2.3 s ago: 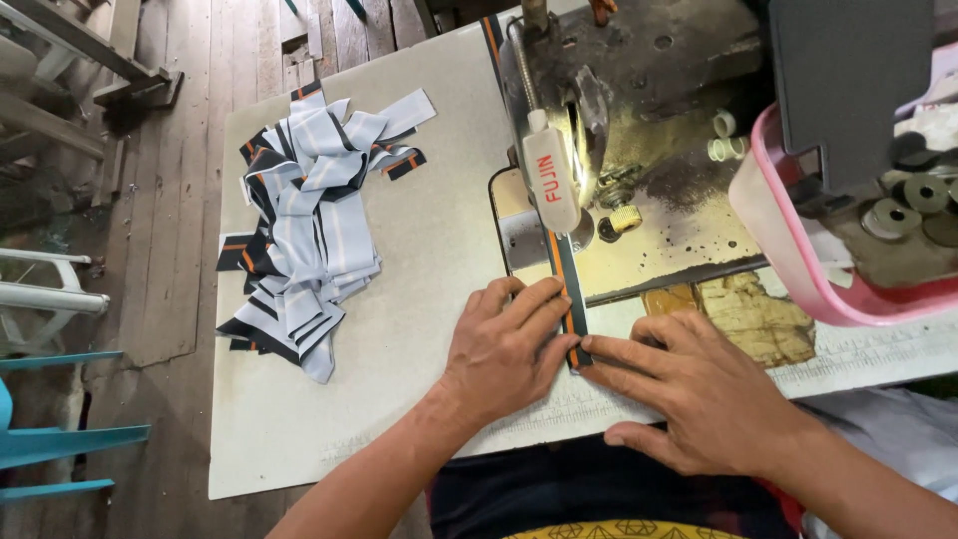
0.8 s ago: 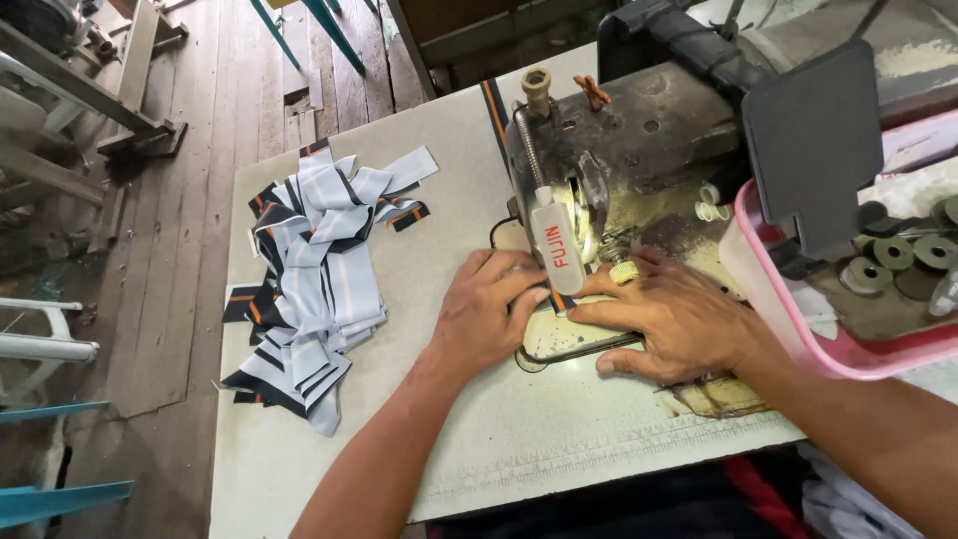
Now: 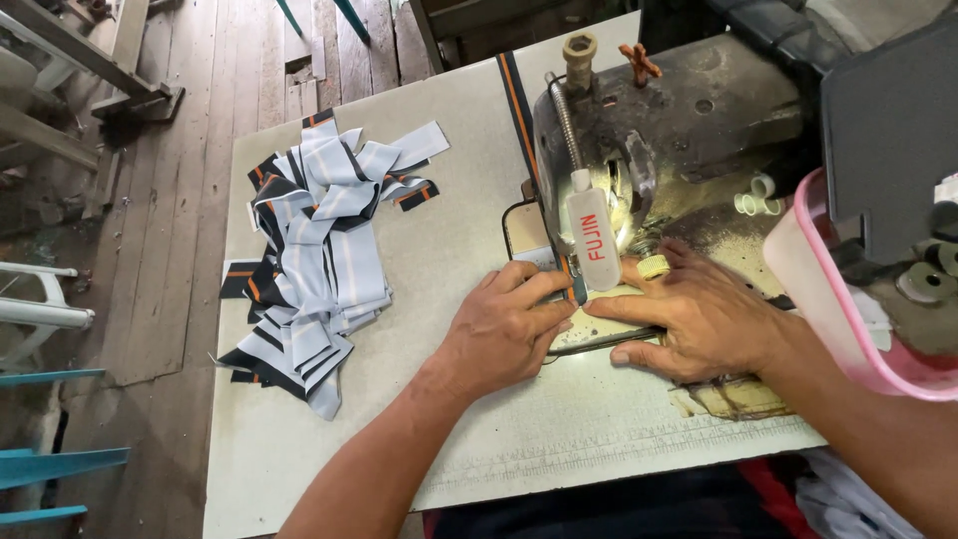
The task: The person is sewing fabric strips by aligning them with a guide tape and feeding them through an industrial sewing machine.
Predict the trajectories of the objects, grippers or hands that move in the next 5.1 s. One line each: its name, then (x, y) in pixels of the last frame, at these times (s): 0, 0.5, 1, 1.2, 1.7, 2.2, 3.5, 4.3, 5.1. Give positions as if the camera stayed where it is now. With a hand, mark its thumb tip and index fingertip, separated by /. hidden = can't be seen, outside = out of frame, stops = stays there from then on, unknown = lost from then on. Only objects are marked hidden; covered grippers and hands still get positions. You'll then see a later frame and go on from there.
dark orange-striped fabric strip with pale back: hidden hidden hidden hidden hidden hidden (357, 238) (456, 296) (524, 360)
left hand: (567, 318)/(576, 305) (566, 321)/(574, 307) (562, 335)/(569, 305) (564, 341)/(576, 295) (565, 327)/(575, 292) (565, 306)/(567, 275) (380, 266)/(383, 262) (497, 417)/(501, 414) (472, 275)/(466, 277)
right hand: (616, 356)/(588, 305) (619, 350)/(589, 293) (617, 353)/(588, 296) (615, 350)/(584, 296) (611, 336)/(585, 288) (613, 315)/(591, 270) (616, 299)/(606, 275) (619, 299)/(598, 271) outside

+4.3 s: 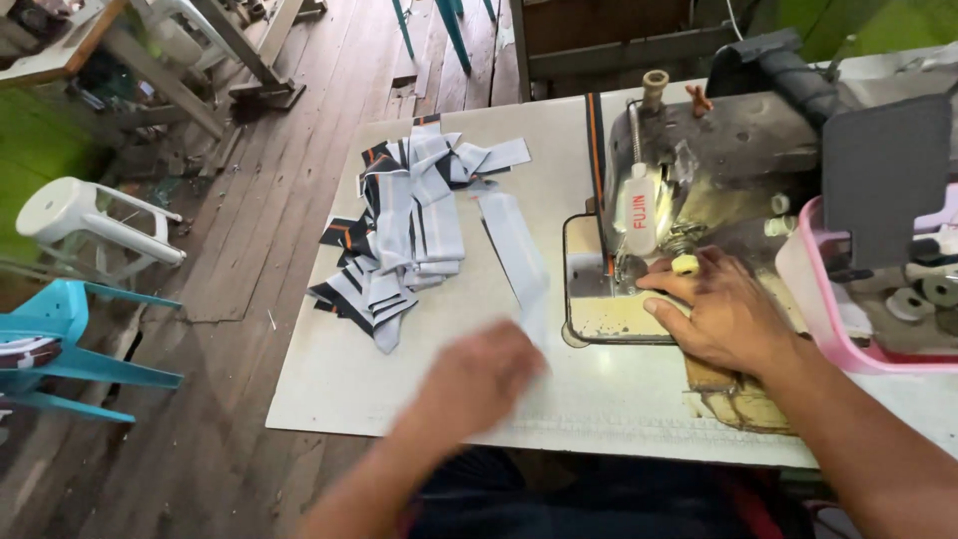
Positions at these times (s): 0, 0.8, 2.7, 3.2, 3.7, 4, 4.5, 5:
dark orange-striped fabric strip with pale back: (518, 262) (557, 346) (696, 417) (702, 437) (646, 444) (618, 447) (602, 467) (607, 476)
left hand: (530, 365)/(533, 366) (529, 263)/(523, 265) unknown
right hand: (652, 303)/(639, 281) outside/(606, 507) (693, 383)/(741, 412) (698, 383)/(711, 405) (682, 386)/(654, 357) (627, 395)/(606, 365) (595, 425)/(585, 412) (603, 431)/(605, 448)

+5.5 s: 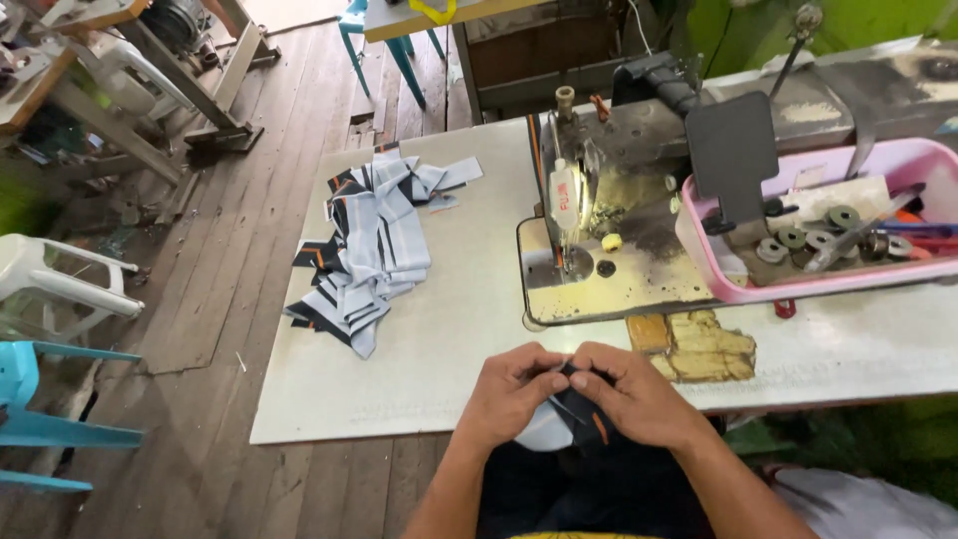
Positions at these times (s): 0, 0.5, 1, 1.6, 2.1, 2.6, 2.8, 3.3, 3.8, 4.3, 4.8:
dark orange-striped fabric strip with pale back: (579, 412) (587, 407) (593, 396) (596, 402) (600, 395) (631, 376) (617, 360) (591, 377) (594, 373) (588, 364) (581, 351)
left hand: (569, 375)/(572, 361) (562, 369)/(555, 375) (562, 366)/(562, 360) (572, 380)/(574, 372) (549, 327)/(557, 325) (555, 287)/(561, 289) (552, 285)/(565, 292) (557, 292)/(562, 299) (565, 289)/(546, 292) (556, 283)/(545, 292) (565, 295)/(551, 292)
right hand: (574, 373)/(572, 388) (582, 382)/(574, 384) (579, 375)/(562, 334) (582, 388)/(560, 355) (649, 428)/(624, 385) (671, 438)/(668, 420) (644, 428)/(645, 419) (610, 453)/(616, 449) (611, 462)/(609, 463) (627, 452)/(620, 439) (580, 332)/(572, 310)

